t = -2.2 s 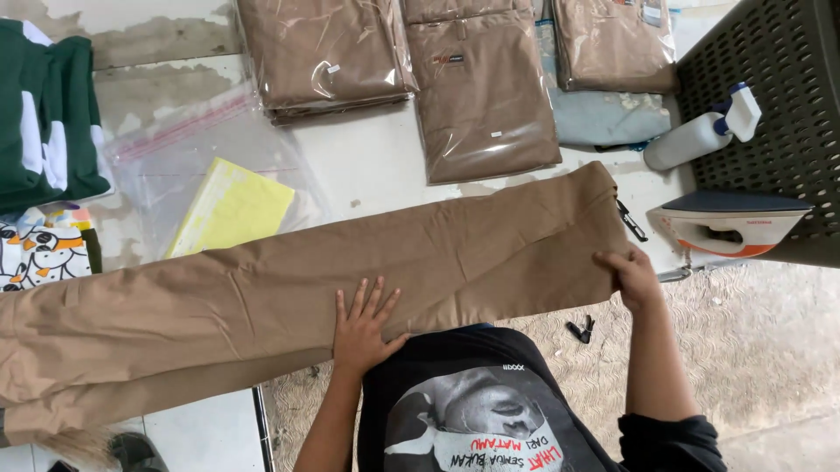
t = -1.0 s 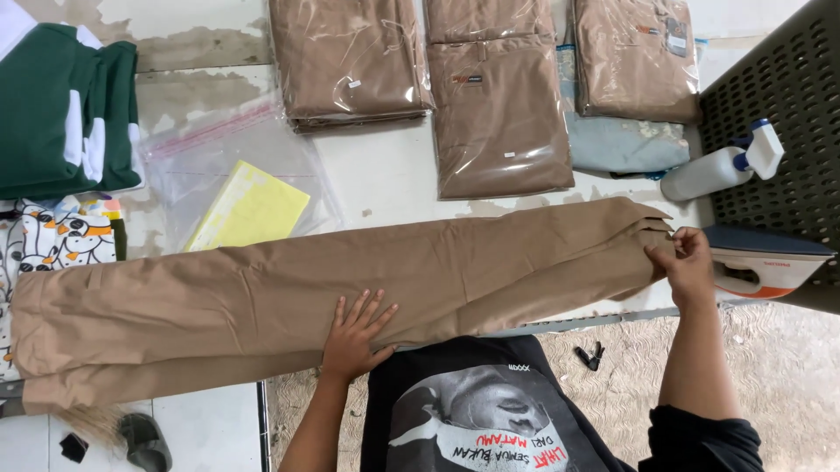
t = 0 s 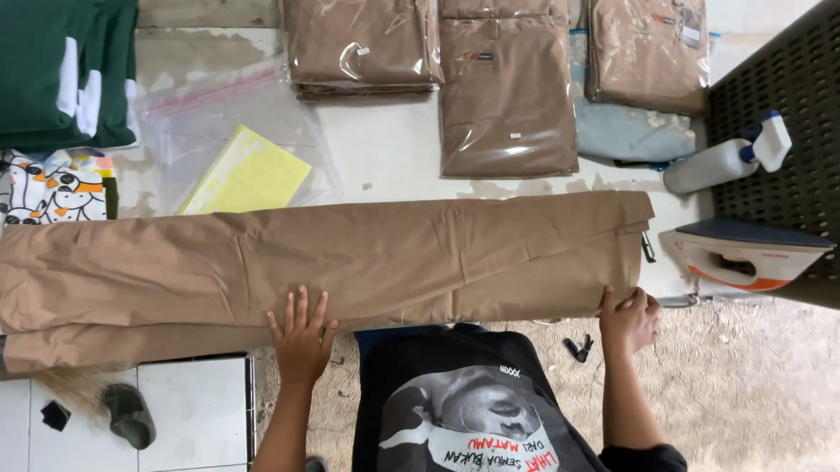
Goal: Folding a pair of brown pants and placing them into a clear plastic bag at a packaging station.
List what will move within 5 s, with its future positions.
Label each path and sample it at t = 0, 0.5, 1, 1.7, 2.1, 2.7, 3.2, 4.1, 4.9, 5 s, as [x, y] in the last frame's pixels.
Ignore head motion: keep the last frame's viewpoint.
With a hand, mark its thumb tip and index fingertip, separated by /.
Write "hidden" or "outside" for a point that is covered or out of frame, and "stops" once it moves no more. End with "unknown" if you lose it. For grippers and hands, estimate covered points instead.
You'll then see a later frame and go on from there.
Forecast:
brown pants: [328, 271] [328, 277] [335, 270] [335, 273] [339, 274] [344, 270] [366, 272] [384, 274] [353, 274] [342, 278]
left hand: [336, 322]/[326, 294] [423, 300]/[440, 278] [436, 293]/[444, 277] [467, 281]/[483, 263] [450, 294]/[475, 279] [423, 300]/[451, 275] [357, 324]/[371, 291] [228, 315]/[239, 332] [356, 266]/[333, 242] [379, 260]/[364, 231]
right hand: [607, 287]/[637, 292] [611, 286]/[649, 269] [580, 271]/[611, 250] [605, 248]/[609, 250] [642, 228]/[624, 250] [630, 251]/[659, 254] [602, 239]/[625, 219] [599, 237]/[620, 215] [581, 257]/[610, 224] [572, 261]/[600, 231]

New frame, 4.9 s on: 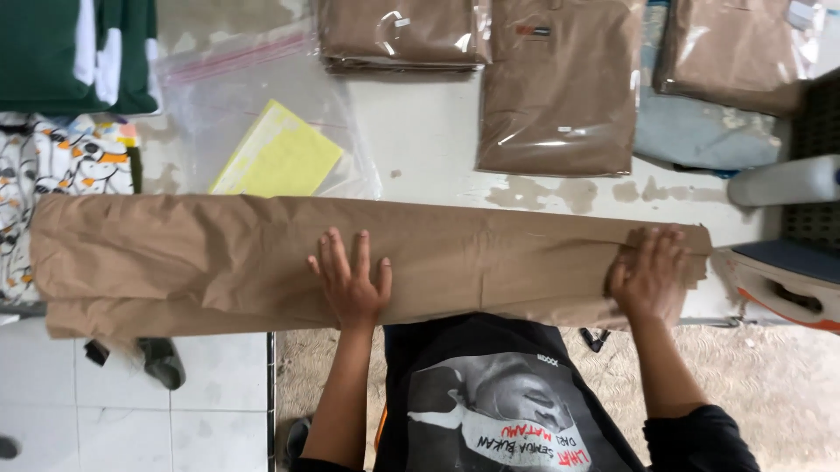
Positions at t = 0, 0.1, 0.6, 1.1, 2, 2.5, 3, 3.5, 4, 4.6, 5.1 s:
brown pants: [374, 265] [363, 268] [367, 264] [366, 260] [408, 271] [410, 266] [424, 269] [291, 271] [254, 264] [257, 264] [280, 260]
left hand: [378, 259]/[356, 233] [402, 254]/[388, 222] [406, 256]/[389, 220] [401, 257]/[385, 217] [274, 297]/[229, 331] [240, 299]/[230, 292] [327, 306]/[296, 291] [325, 253]/[324, 242] [206, 256]/[187, 239] [246, 267]/[228, 238] [193, 282]/[144, 274]
right hand: [620, 263]/[658, 230] [609, 266]/[646, 237] [672, 267]/[690, 284] [678, 275]/[714, 278] [656, 269]/[690, 261] [676, 278]/[690, 289] [709, 285]/[714, 254] [409, 307]/[424, 279] [394, 277]/[411, 244] [403, 247]/[428, 225] [437, 247]/[471, 234]

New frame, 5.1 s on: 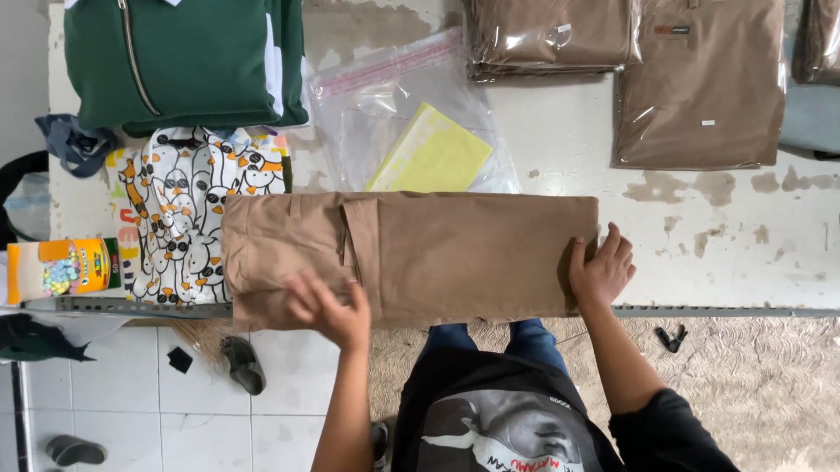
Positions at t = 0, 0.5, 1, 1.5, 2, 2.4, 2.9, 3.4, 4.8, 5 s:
brown pants: [412, 258] [429, 259] [559, 249] [635, 265] [571, 248] [583, 252] [562, 251] [565, 250] [562, 244] [558, 241]
left hand: [354, 279]/[315, 272] [261, 301]/[252, 298] [390, 269]/[377, 260] [560, 275]/[550, 243] [522, 251]/[514, 232] [552, 229]/[546, 223] [523, 224]/[515, 225] [495, 211]/[486, 222] [533, 184]/[533, 151] [534, 183]/[533, 151]
right hand: [578, 240]/[615, 225] [594, 252]/[591, 250] [745, 248]/[736, 238] [738, 289]/[727, 255] [634, 235]/[655, 198] [650, 254]/[675, 219] [609, 221]/[627, 189] [562, 200]/[579, 185] [605, 241]/[638, 214] [578, 303]/[606, 276]

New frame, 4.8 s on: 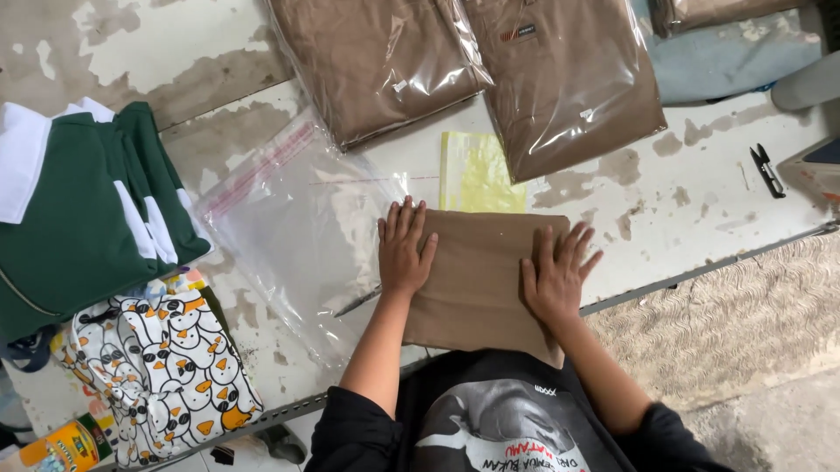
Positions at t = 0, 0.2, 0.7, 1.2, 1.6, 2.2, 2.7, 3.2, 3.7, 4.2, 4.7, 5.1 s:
brown pants: [483, 281] [480, 278] [477, 283] [476, 287] [479, 291] [505, 339] [525, 252] [526, 250] [532, 252] [553, 246] [556, 249] [565, 257]
left hand: [436, 234]/[424, 202] [436, 233]/[425, 201] [407, 265]/[382, 234] [420, 312]/[394, 284] [411, 292]/[386, 275] [327, 368]/[381, 299] [428, 299]/[430, 298] [460, 286]/[433, 294] [476, 301]/[464, 286] [492, 311]/[472, 310] [486, 312]/[470, 304] [544, 313]/[525, 284]
right hand: [525, 262]/[544, 227] [522, 325]/[539, 293] [558, 314]/[559, 287] [534, 277]/[567, 246] [527, 285]/[537, 254] [587, 453]/[562, 456] [588, 309]/[578, 280] [555, 283]/[560, 245] [597, 241]/[631, 219] [617, 244]/[643, 211] [563, 310]/[547, 283] [573, 287]/[563, 269]

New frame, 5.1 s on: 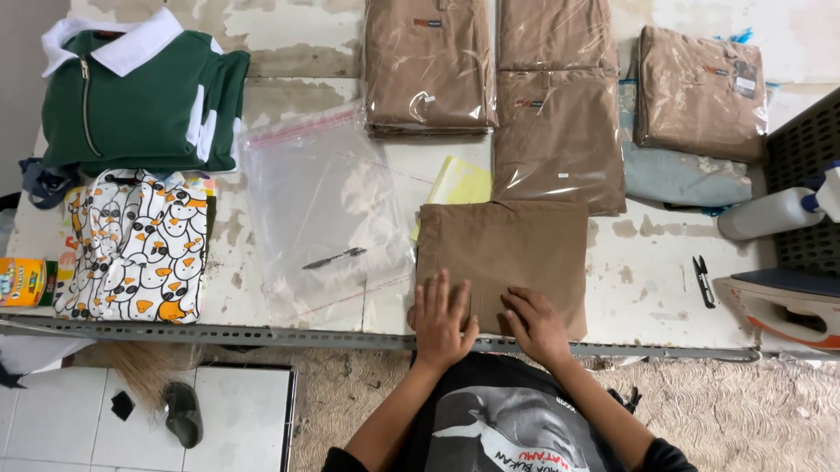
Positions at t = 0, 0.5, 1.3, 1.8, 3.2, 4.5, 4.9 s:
clear plastic bag: [354, 236] [354, 236] [354, 236] [354, 236] [348, 241] [305, 231] [313, 226]
black pen: [335, 258] [335, 258] [335, 258] [335, 258] [335, 258] [420, 258] [608, 280]
left hand: [470, 315]/[462, 280] [486, 321]/[485, 287] [470, 315]/[474, 282] [469, 312]/[475, 284] [342, 302]/[338, 299] [219, 302]/[241, 282] [249, 290]/[249, 281]
right hand: [506, 313]/[502, 294] [465, 214]/[475, 213] [507, 249]/[507, 246] [485, 348]/[486, 345] [478, 312]/[478, 306] [424, 284]/[433, 272] [597, 300]/[610, 296]

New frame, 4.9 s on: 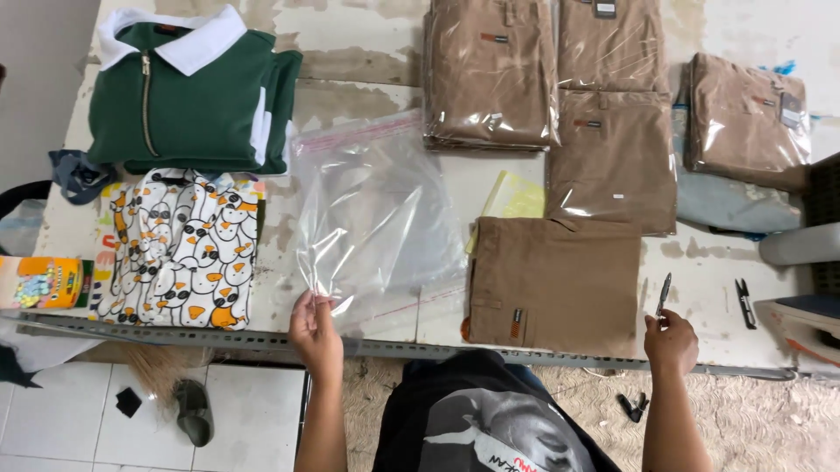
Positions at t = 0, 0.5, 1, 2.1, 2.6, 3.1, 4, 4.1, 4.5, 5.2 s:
brown pants: [555, 286] [555, 286] [555, 286] [555, 286] [555, 286] [554, 284] [576, 322] [575, 322] [579, 329] [571, 333]
clear plastic bag: [383, 236] [410, 249] [414, 288] [411, 249] [398, 264] [410, 271] [412, 260] [413, 257] [412, 253] [414, 246]
left hand: [324, 301]/[322, 291] [403, 296]/[393, 289] [379, 330]/[379, 319] [346, 232]/[302, 211] [470, 305]/[467, 297] [491, 338]/[472, 316] [424, 281]/[425, 279] [429, 281]/[429, 279] [439, 275]/[435, 270] [459, 282]/[457, 277]
right hand: [650, 315]/[661, 311] [604, 247]/[623, 223] [483, 283]/[481, 281] [508, 283]/[510, 286] [473, 345]/[469, 309] [521, 248]/[517, 214] [539, 298]/[539, 268] [542, 300]/[539, 267] [555, 313]/[545, 288] [516, 323]/[515, 305]

